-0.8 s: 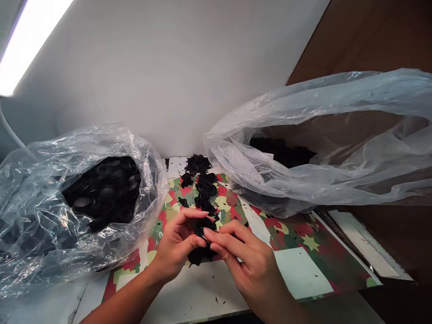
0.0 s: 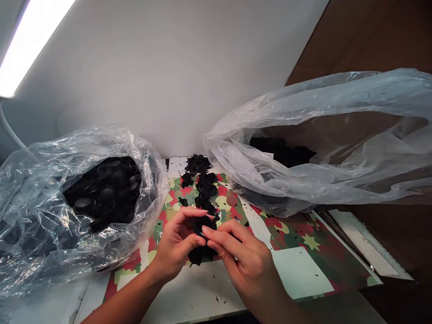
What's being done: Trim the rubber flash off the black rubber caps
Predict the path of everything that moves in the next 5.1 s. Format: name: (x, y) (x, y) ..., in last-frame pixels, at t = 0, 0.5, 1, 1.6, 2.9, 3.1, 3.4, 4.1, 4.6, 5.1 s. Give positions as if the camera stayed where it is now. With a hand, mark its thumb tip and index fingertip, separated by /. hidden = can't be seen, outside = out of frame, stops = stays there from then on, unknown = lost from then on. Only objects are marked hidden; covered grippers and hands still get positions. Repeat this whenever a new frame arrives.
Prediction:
black rubber cap: (203, 226) (202, 227) (203, 227) (203, 228) (201, 226) (201, 226) (201, 227) (203, 228) (204, 229) (201, 216)
thin metal trimming tool: hidden (213, 235) hidden hidden (211, 217) hidden hidden hidden (241, 209) (242, 220)
left hand: (208, 237)/(203, 215) (208, 238)/(204, 215) (209, 238)/(205, 217) (208, 239)/(204, 217) (207, 237)/(202, 216) (207, 238)/(202, 217) (209, 238)/(203, 217) (211, 239)/(203, 219) (209, 242)/(204, 218) (193, 216)/(200, 202)
right hand: (216, 237)/(200, 231) (222, 235)/(206, 225) (218, 239)/(203, 231) (218, 238)/(201, 231) (221, 230)/(208, 223) (217, 236)/(203, 228) (215, 237)/(200, 230) (214, 236)/(199, 232) (248, 214)/(233, 205) (242, 217)/(236, 220)

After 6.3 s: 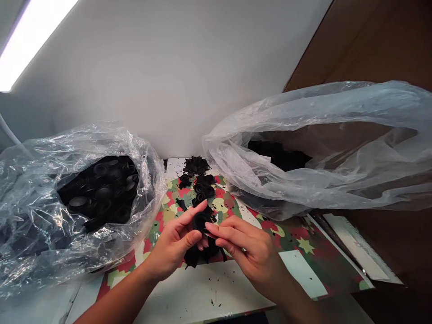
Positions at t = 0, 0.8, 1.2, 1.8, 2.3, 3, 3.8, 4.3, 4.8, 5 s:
right hand: (219, 238)/(202, 227) (217, 239)/(200, 234) (214, 239)/(199, 232) (215, 238)/(200, 234) (214, 238)/(198, 230) (215, 238)/(199, 229) (214, 236)/(200, 228) (216, 237)/(201, 230) (211, 236)/(197, 229) (210, 236)/(197, 227)

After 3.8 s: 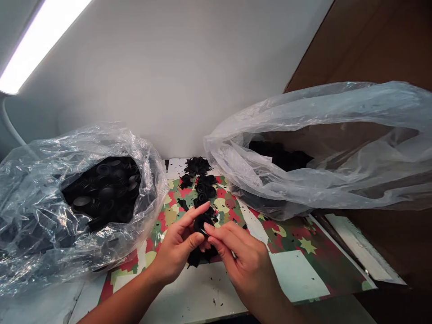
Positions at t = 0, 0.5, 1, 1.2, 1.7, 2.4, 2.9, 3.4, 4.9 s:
thin metal trimming tool: (205, 235) (208, 236) (205, 234) (203, 233) (221, 233) (242, 232) (212, 236) (208, 232) (217, 234)
right hand: (216, 235)/(202, 227) (218, 236)/(203, 229) (213, 235)/(199, 228) (212, 235)/(199, 227) (218, 225)/(204, 219) (243, 232)/(230, 221) (220, 237)/(204, 229) (216, 235)/(202, 229) (222, 233)/(214, 237)

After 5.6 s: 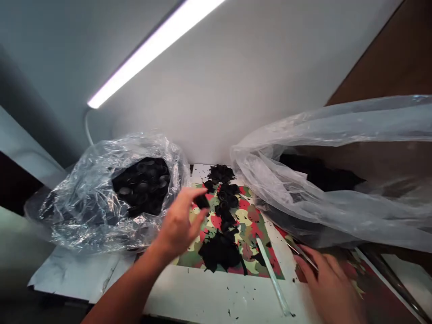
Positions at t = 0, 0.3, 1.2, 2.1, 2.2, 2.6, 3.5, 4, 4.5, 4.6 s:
black rubber cap: (201, 202) (205, 206) (215, 220) (212, 214) (212, 215) (216, 218) (214, 211) (216, 218) stops
thin metal trimming tool: (297, 251) (299, 249) hidden (308, 255) stops
white stick tool: (273, 275) (273, 275) (273, 262) (254, 240) (252, 242) (255, 225) (275, 236) (231, 235) (229, 240) (229, 243)
left hand: (199, 206)/(205, 189) (142, 171)/(145, 162) (216, 225)/(221, 217) (222, 220)/(213, 213) (222, 220)/(213, 214) (225, 225)/(219, 210) (218, 216)/(219, 205) (216, 222)/(225, 214) (226, 222)/(224, 217) (226, 222)/(224, 219)
right hand: (296, 252)/(296, 251) (314, 260)/(303, 264) (255, 242)/(239, 239) (228, 222)/(228, 227) (227, 222)/(226, 227) (241, 210)/(238, 215) (240, 214)/(237, 218) (222, 218)/(225, 221) (222, 219)/(224, 222) (220, 219)/(223, 225)

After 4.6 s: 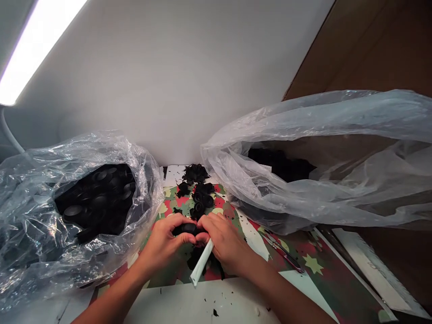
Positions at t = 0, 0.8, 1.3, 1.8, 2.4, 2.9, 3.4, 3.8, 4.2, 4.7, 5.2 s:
black rubber cap: (188, 230) (179, 224) (190, 223) (195, 225) (197, 221) (196, 224) (195, 230) (191, 231) (177, 218) (189, 231) (189, 235)
white stick tool: (203, 260) (191, 303) (213, 245) (225, 223) (220, 245) (213, 252) (200, 252) (195, 273) (190, 259) (207, 247) (208, 222)
left hand: (199, 235)/(198, 230) (187, 212)/(185, 224) (189, 222)/(195, 219) (199, 230)/(200, 218) (196, 225)/(195, 210) (193, 228)/(195, 211) (184, 231)/(203, 225) (192, 227)/(196, 229) (179, 209)/(177, 212) (187, 222)/(194, 222) (190, 227)/(196, 229)
right hand: (195, 230)/(198, 236) (198, 242)/(198, 259) (201, 220)/(200, 237) (203, 217)/(208, 233) (206, 220)/(209, 235) (205, 233)/(204, 225) (195, 227)/(203, 236) (196, 231)/(203, 246) (195, 236)/(203, 251) (203, 223)/(194, 223) (215, 212)/(212, 220)

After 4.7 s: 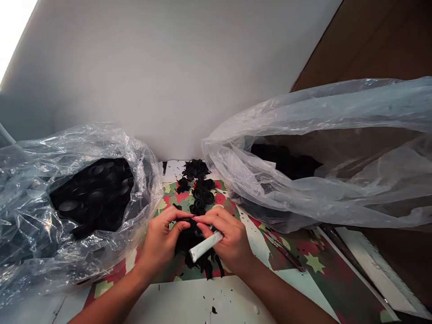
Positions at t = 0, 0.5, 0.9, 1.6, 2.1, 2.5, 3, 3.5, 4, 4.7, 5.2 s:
black rubber cap: (188, 229) (188, 233) (184, 219) (198, 220) hidden hidden hidden hidden hidden hidden hidden
white stick tool: (206, 246) (208, 220) (227, 207) (229, 211) (216, 213) (185, 244) (211, 214) (238, 246) (228, 268) (231, 268) (217, 272)
black rubber cap: hidden hidden hidden hidden hidden hidden (191, 224) (190, 227) (184, 233) stops
left hand: (186, 220)/(193, 220) (189, 224)/(195, 226) (185, 215)/(186, 212) (195, 224)/(196, 214) (94, 182)/(97, 175) (163, 208)/(167, 201) (195, 229)/(190, 218) (197, 233)/(194, 213) (192, 240)/(192, 203) (190, 240)/(186, 196) (187, 243)/(187, 195)
right hand: (202, 221)/(193, 221) (215, 210)/(212, 218) (206, 219)/(207, 235) (205, 216)/(205, 229) (207, 214)/(203, 223) (190, 239)/(186, 238) (200, 217)/(208, 229) (208, 228)/(200, 228) (199, 242)/(193, 248) (203, 239)/(196, 245) (201, 230)/(192, 237)

